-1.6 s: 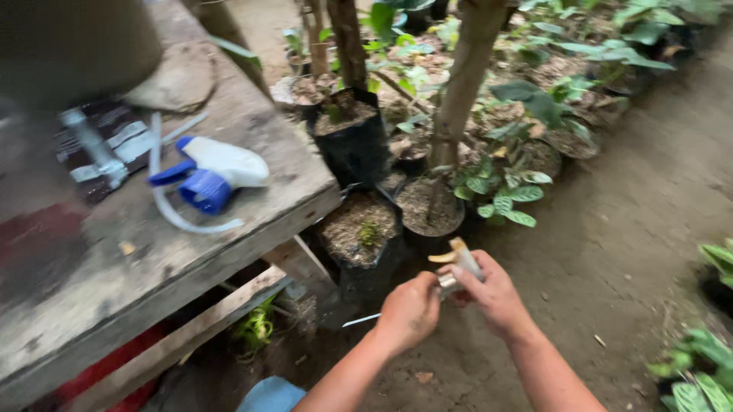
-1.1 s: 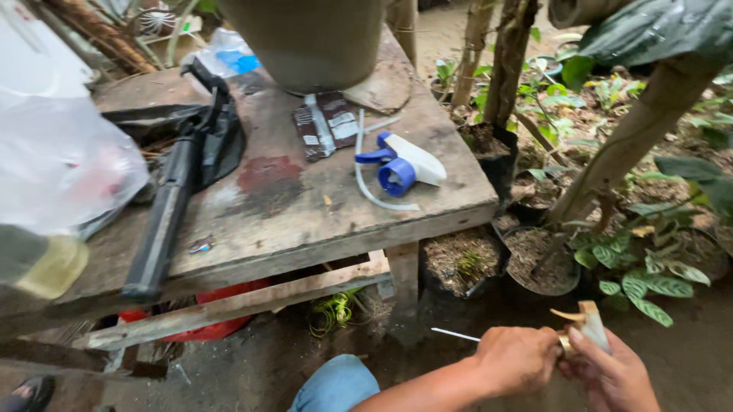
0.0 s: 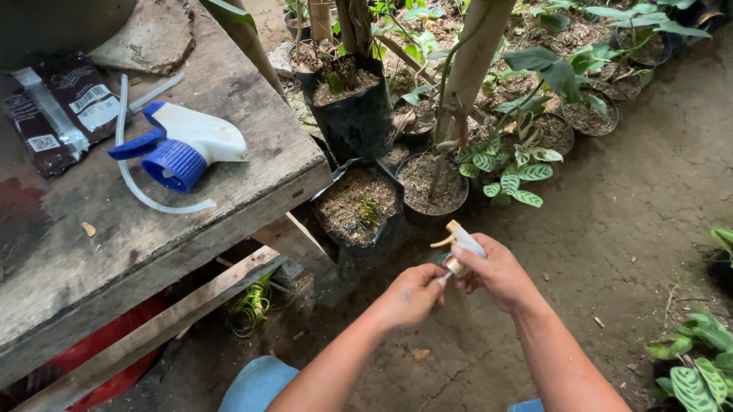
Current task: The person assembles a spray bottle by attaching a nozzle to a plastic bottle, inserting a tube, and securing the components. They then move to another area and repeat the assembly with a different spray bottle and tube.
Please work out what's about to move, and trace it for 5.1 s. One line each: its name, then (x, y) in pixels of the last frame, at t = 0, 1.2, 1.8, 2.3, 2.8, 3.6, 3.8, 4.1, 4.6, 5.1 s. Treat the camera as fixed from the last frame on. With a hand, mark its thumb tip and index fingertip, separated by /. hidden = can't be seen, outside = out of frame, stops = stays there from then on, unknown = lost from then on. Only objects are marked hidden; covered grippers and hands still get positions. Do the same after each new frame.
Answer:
white and gold spray nozzle: (463, 245) (480, 201) (452, 187) (438, 177) (480, 169) (557, 153) (586, 144) (581, 153) (532, 167) (483, 180)
short thin white tube: hidden hidden hidden hidden hidden hidden (468, 233) (471, 240) (464, 251) hidden
left hand: (446, 280)/(450, 286) (440, 272)/(440, 270) (434, 252)/(431, 253) (428, 251)/(425, 256) unknown
right hand: (457, 249)/(454, 252) (468, 209)/(467, 206) (444, 184)/(426, 174) (451, 177)/(429, 165) (462, 154)/(441, 148) (571, 162)/(549, 147) (606, 157)/(579, 147) (599, 161)/(575, 150) (549, 175)/(524, 156) (498, 185)/(473, 163)

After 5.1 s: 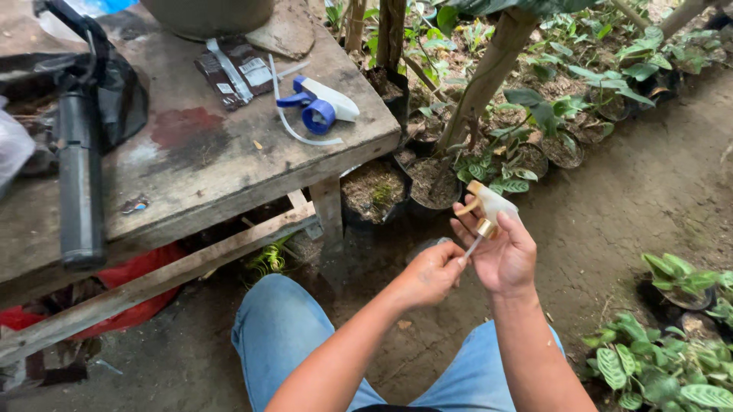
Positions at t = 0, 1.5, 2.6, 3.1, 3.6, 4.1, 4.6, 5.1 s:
white and gold spray nozzle: (490, 206) (460, 205) (484, 214) (472, 215) (432, 210) (345, 255) stops
blue and white spray nozzle: (323, 104) (169, 147) (84, 130) (107, 149) (122, 136) stops
short thin white tube: hidden (395, 299) (382, 302) (384, 298) (399, 327) (409, 341) (413, 332) (401, 338)
left hand: (466, 260)/(466, 264) (206, 162)/(178, 158) (109, 159)/(67, 149) (90, 188)/(58, 175) (58, 219)/(34, 205) (348, 253)/(348, 247) (348, 246)/(349, 251) (349, 243)/(350, 251)
right hand: (504, 213)/(482, 189) (464, 214)/(449, 206) (492, 230)/(471, 214) (480, 229)/(462, 206) (451, 221)/(420, 214) (368, 255)/(348, 256) (365, 271)/(361, 277) (363, 268)/(366, 272)

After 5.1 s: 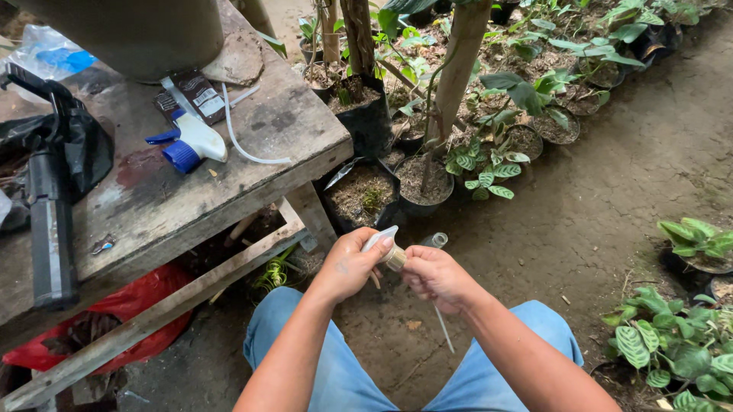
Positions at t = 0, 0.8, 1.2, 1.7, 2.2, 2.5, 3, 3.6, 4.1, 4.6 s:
white and gold spray nozzle: (386, 245) (393, 249) (393, 248) (392, 251) (378, 248) (381, 251) (353, 253) (131, 197) (176, 192) hidden
short thin white tube: (444, 332) (447, 333) (441, 331) (429, 329) (467, 328) (465, 331) (463, 294) hidden hidden hidden
long curved translucent tube: (235, 143) (235, 143) (235, 143) (235, 143) (235, 143) (235, 143) (235, 143) (235, 143) (235, 143) (225, 180)
left hand: (390, 239)/(390, 247) (395, 246)/(393, 250) (394, 244)/(396, 247) (392, 248)/(393, 250) (381, 243)/(385, 245) (380, 246)/(384, 249) (348, 248)/(353, 242) (126, 189)/(130, 181) (173, 174)/(156, 161) (217, 191)/(208, 171)
right hand: (404, 264)/(407, 268) (408, 270)/(408, 274) (410, 267)/(415, 271) (413, 265)/(414, 270) (429, 284)/(423, 293) (431, 288)/(422, 295) (474, 268)/(465, 248) (461, 230)/(453, 204) (374, 189)/(367, 172) (314, 192)/(319, 183)

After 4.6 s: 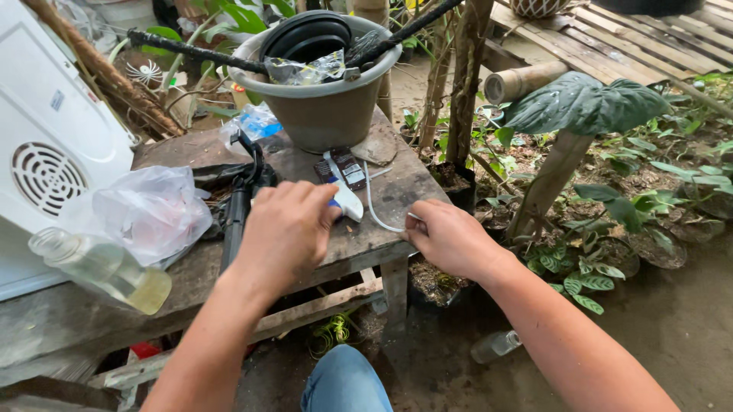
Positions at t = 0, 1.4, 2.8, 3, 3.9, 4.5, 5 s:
short thin white tube: hidden (604, 396) (624, 378) (621, 382) (605, 374) (550, 374) (528, 372)
long curved translucent tube: (373, 215) outside outside outside outside outside (514, 406)
left hand: (334, 213)/(333, 194) (542, 371)/(546, 383) (549, 370)/(557, 386) (548, 372)/(555, 388) (524, 354)/(528, 366) (543, 361)/(544, 357) (524, 345)/(523, 348)
right hand: (408, 233)/(414, 225) (622, 385)/(604, 366) (642, 384)/(636, 366) (624, 385)/(621, 371) (594, 384)/(580, 365) (555, 409)/(545, 383) (546, 400)/(531, 398)

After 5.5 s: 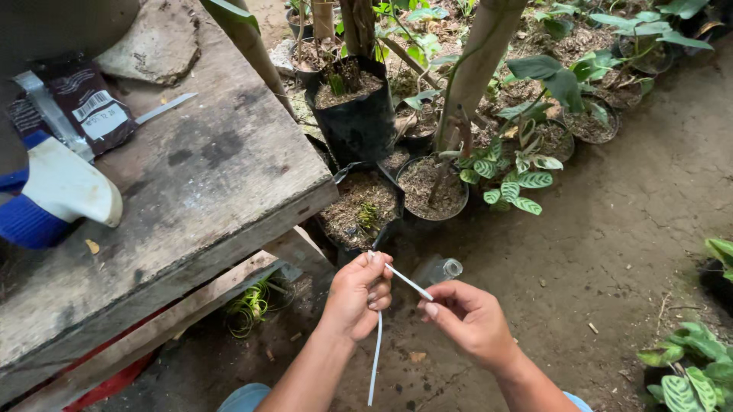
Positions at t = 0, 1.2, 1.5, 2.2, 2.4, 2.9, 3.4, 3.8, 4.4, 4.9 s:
short thin white tube: (408, 282) (397, 271) (400, 273) (400, 275) (400, 274) (402, 275) (397, 277) (390, 275) (410, 285) (431, 296)
long curved translucent tube: (378, 341) (383, 353) (380, 356) (390, 351) (386, 353) (383, 356) (393, 344) (400, 343) (401, 319) (397, 302)
left hand: (377, 254)/(384, 261) (405, 271)/(404, 284) (410, 277)/(410, 285) (410, 280)/(414, 283) (410, 280)/(414, 282) (411, 281)/(415, 284) (410, 284)/(412, 284) (403, 281)/(403, 273) (422, 318)/(424, 315) (422, 296)/(424, 296)
right hand: (431, 308)/(425, 299) (428, 304)/(420, 307) (425, 309)/(421, 313) (432, 306)/(427, 312) (430, 308)/(425, 310) (425, 314)/(423, 310) (429, 305)/(426, 311) (431, 292)/(424, 282) (444, 277)/(439, 270) (436, 301)/(436, 293)

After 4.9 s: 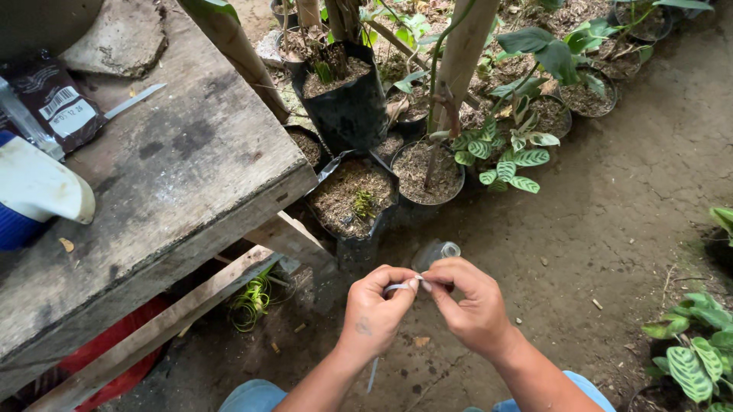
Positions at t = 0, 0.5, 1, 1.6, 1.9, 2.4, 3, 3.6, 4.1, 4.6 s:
short thin white tube: (424, 282) (421, 281) (427, 275) (435, 278) (435, 279) (433, 283) (453, 274) (453, 274) (454, 261) (454, 260)
long curved translucent tube: (392, 291) (395, 288) (401, 287) (351, 371) (413, 284) (416, 287) (418, 292) (357, 359) (371, 356) (377, 358)
left hand: (415, 282)/(418, 282) (410, 281)/(414, 280) (418, 286)/(415, 272) (415, 282)/(420, 283) (415, 284)/(422, 284) (418, 288)/(421, 289) (421, 294)/(419, 306) (418, 294)/(425, 304) stops
right hand: (429, 286)/(428, 278) (427, 281)/(425, 276) (438, 280)/(435, 274) (445, 282)/(441, 276) (443, 285)/(439, 280) (442, 288)/(437, 283) (441, 291)/(437, 289) (467, 279)/(469, 271) (450, 272)/(450, 259) (430, 277)/(427, 279)

